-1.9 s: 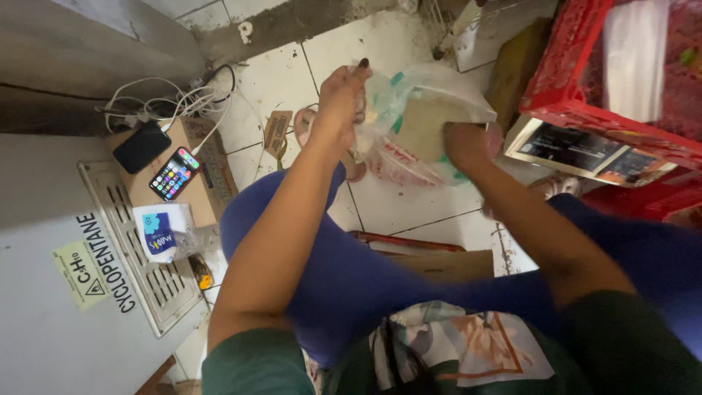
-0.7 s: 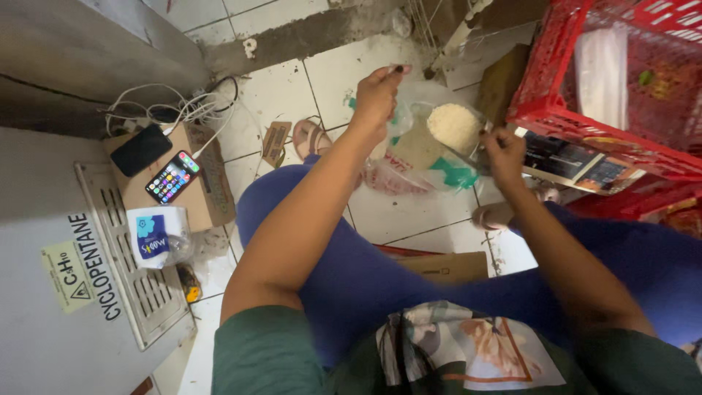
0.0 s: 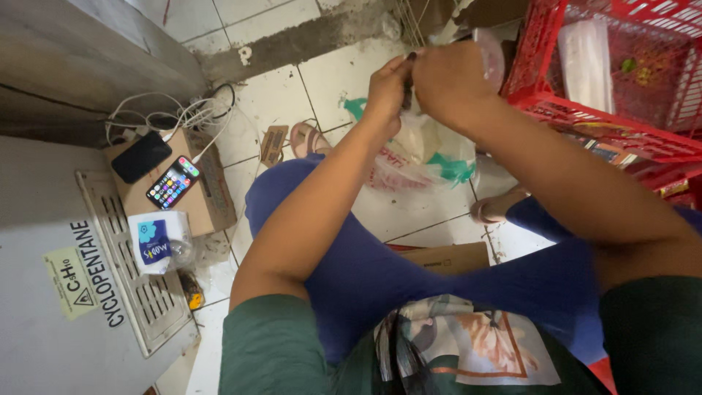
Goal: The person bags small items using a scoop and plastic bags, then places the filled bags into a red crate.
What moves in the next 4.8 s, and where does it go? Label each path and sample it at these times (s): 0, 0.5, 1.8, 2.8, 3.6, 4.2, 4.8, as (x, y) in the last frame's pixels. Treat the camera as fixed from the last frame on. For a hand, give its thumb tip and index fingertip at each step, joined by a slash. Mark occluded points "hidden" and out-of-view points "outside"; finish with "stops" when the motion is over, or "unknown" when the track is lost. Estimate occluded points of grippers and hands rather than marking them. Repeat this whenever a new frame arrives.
metal scoop: (422, 79) (446, 139) (430, 141) (423, 83) (406, 164) (419, 149) (437, 103)
clear plastic bag with rice: (410, 129) (368, 94) (373, 116) (407, 129) (363, 90) (371, 92) (414, 135)
left hand: (411, 60)/(421, 62) (354, 61)/(368, 55) (368, 61)/(377, 56) (402, 59)/(412, 64) (340, 54)/(354, 55) (358, 52)/(370, 52) (411, 58)/(414, 67)
right hand: (424, 82)/(427, 77) (453, 144)/(470, 135) (457, 139)/(453, 141) (440, 78)/(445, 75) (402, 152)/(409, 153) (435, 148)/(434, 156) (464, 101)/(472, 103)

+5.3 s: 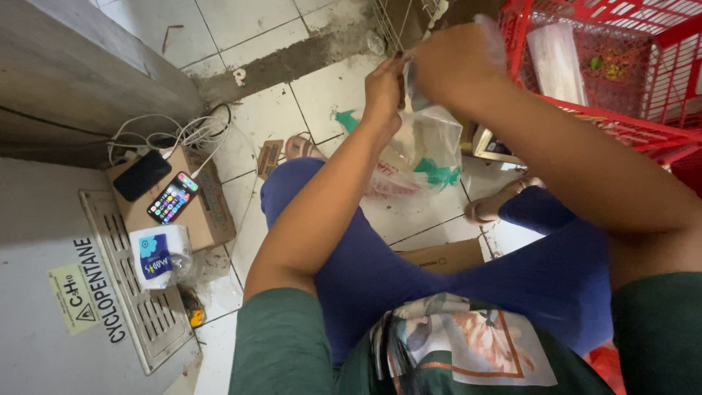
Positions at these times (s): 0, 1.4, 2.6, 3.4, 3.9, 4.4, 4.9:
metal scoop: (417, 83) (408, 152) stops
clear plastic bag with rice: (408, 134) (360, 85) (374, 85) (386, 85) stops
pack of plastic bags: (557, 66) (557, 66) (557, 66) (557, 66) (557, 66) (540, 70) (538, 70)
left hand: (404, 56)/(411, 60) (326, 45)/(338, 44) (347, 94)/(353, 95) (371, 108)/(368, 103) (452, 128)/(449, 124) (500, 119)/(500, 93) (518, 115)/(517, 94)
right hand: (431, 76)/(436, 71) (379, 56)/(391, 53) (394, 78)/(400, 76) (405, 109)/(408, 97) (563, 91)/(562, 78) (544, 101)/(559, 85) (551, 89)/(562, 84)

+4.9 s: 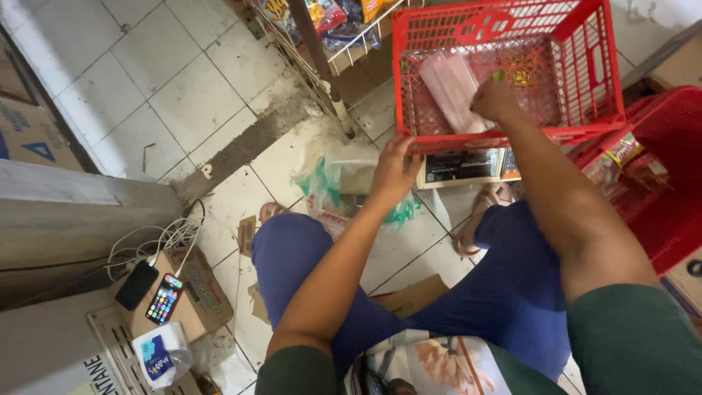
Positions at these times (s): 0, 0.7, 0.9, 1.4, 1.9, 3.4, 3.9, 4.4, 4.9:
empty clear plastic bag: hidden hidden hidden hidden hidden (461, 76) (449, 84) (456, 97) (517, 65)
pack of plastic bags: (454, 92) (456, 82) (460, 82) (452, 94) (444, 96) (437, 98) (433, 102) (439, 98) (440, 97)
left hand: (419, 155)/(412, 137) (411, 156)/(406, 138) (411, 158)/(406, 140) (416, 161)/(413, 145) (422, 164)/(412, 138) (420, 156)/(415, 134) (430, 150)/(414, 119) (424, 103)/(434, 73) (457, 80)/(469, 54)
right hand: (471, 107)/(480, 98) (478, 89)/(483, 87) (471, 93)/(484, 92) (470, 99)/(482, 96) (463, 113)/(467, 107) (488, 53)/(491, 54) (445, 99)/(443, 96) (470, 98)/(480, 95) (593, 21)/(595, 25)

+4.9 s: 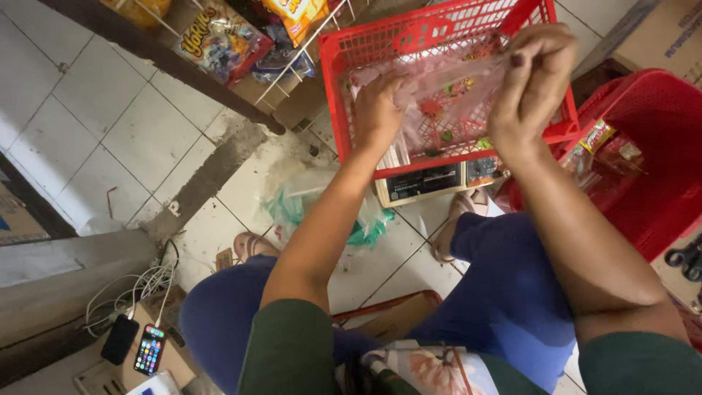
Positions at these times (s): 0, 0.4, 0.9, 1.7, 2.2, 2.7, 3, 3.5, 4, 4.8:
empty clear plastic bag: (455, 90) (453, 98) (445, 136) (363, 205) (309, 239) (321, 230) (329, 217) (339, 218) (322, 221) (278, 214)
left hand: (401, 101)/(408, 73) (387, 100)/(383, 95) (305, 155)/(311, 148) (285, 189)/(287, 191) (304, 203)/(292, 221) (302, 209)/(300, 208) (306, 214)/(306, 209) (316, 207)/(315, 209) (309, 197)/(304, 211) (157, 219)/(166, 235)
right hand: (520, 52)/(524, 54) (569, 39)/(573, 39) (586, 76)/(592, 85) (433, 153)/(434, 132) (290, 237)/(282, 205) (323, 192)/(318, 190) (340, 174)/(341, 181) (339, 174)/(345, 187) (323, 221)/(311, 194) (370, 209)/(365, 202)

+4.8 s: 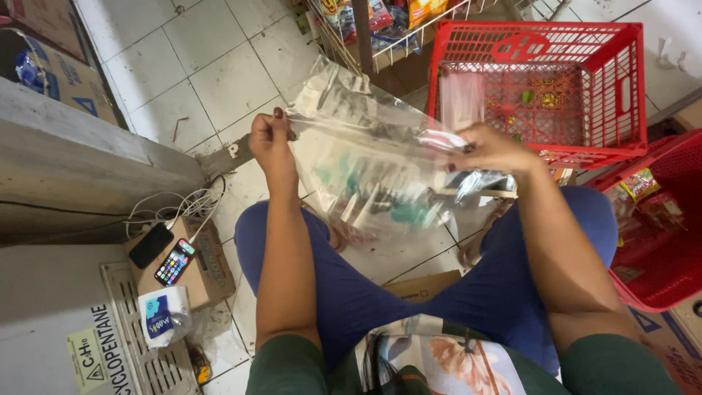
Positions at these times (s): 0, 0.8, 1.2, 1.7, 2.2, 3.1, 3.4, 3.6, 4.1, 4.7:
empty clear plastic bag: (373, 143) (387, 100) (391, 112) (412, 179) (421, 171) (406, 168) (404, 162) (395, 160) (387, 149) (389, 128)
left hand: (276, 113)/(278, 129) (280, 113)/(283, 130) (289, 113)/(292, 127) (413, 155)/(405, 142) (412, 151)/(413, 150) (406, 154)/(399, 141) (378, 142)/(380, 135) (376, 145)/(383, 138) (371, 133)/(372, 128) (374, 145)/(382, 134)
right hand: (449, 165)/(445, 159) (503, 92)/(501, 102) (500, 101)/(501, 98) (423, 135)/(424, 137) (422, 141)/(422, 133) (418, 143)/(415, 135) (423, 134)/(420, 129) (413, 144)/(412, 135) (405, 129)/(403, 119) (407, 135)/(411, 126)

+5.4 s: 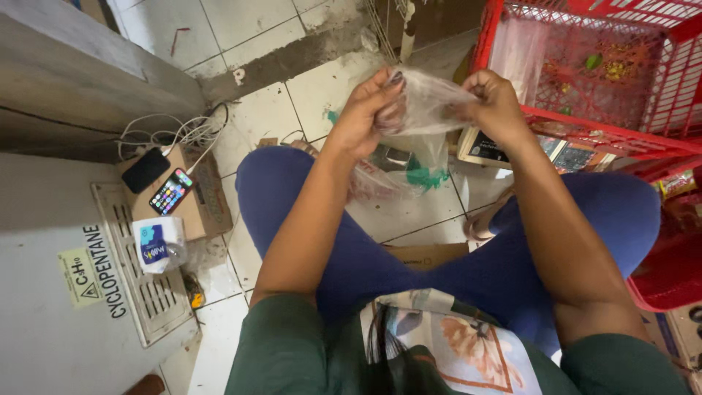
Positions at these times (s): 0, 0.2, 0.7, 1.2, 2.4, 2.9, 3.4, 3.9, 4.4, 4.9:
metal scoop: (392, 157) (392, 157) (392, 157) hidden (385, 156) (375, 147) (394, 137) (370, 149) (377, 144) (406, 137)
empty clear plastic bag: (428, 104) (413, 108) (427, 85) (444, 84) (337, 57) (341, 59) (345, 61) (352, 63) (362, 68) (369, 90)
left hand: (398, 83)/(400, 79) (397, 86)/(397, 81) (409, 106)/(407, 90) (437, 124)/(436, 110) (306, 57)/(306, 69) (338, 79)/(318, 64) (342, 85)/(329, 71) (343, 77)/(336, 63) (351, 70)/(347, 65) (365, 82)/(357, 76)
right hand: (452, 106)/(462, 86) (449, 123)/(448, 111) (421, 125)/(439, 110) (460, 100)/(467, 73) (382, 149)/(393, 133) (377, 160)/(384, 159) (402, 151)/(406, 148) (372, 150)/(375, 142) (402, 147)/(403, 153) (442, 138)/(442, 144)

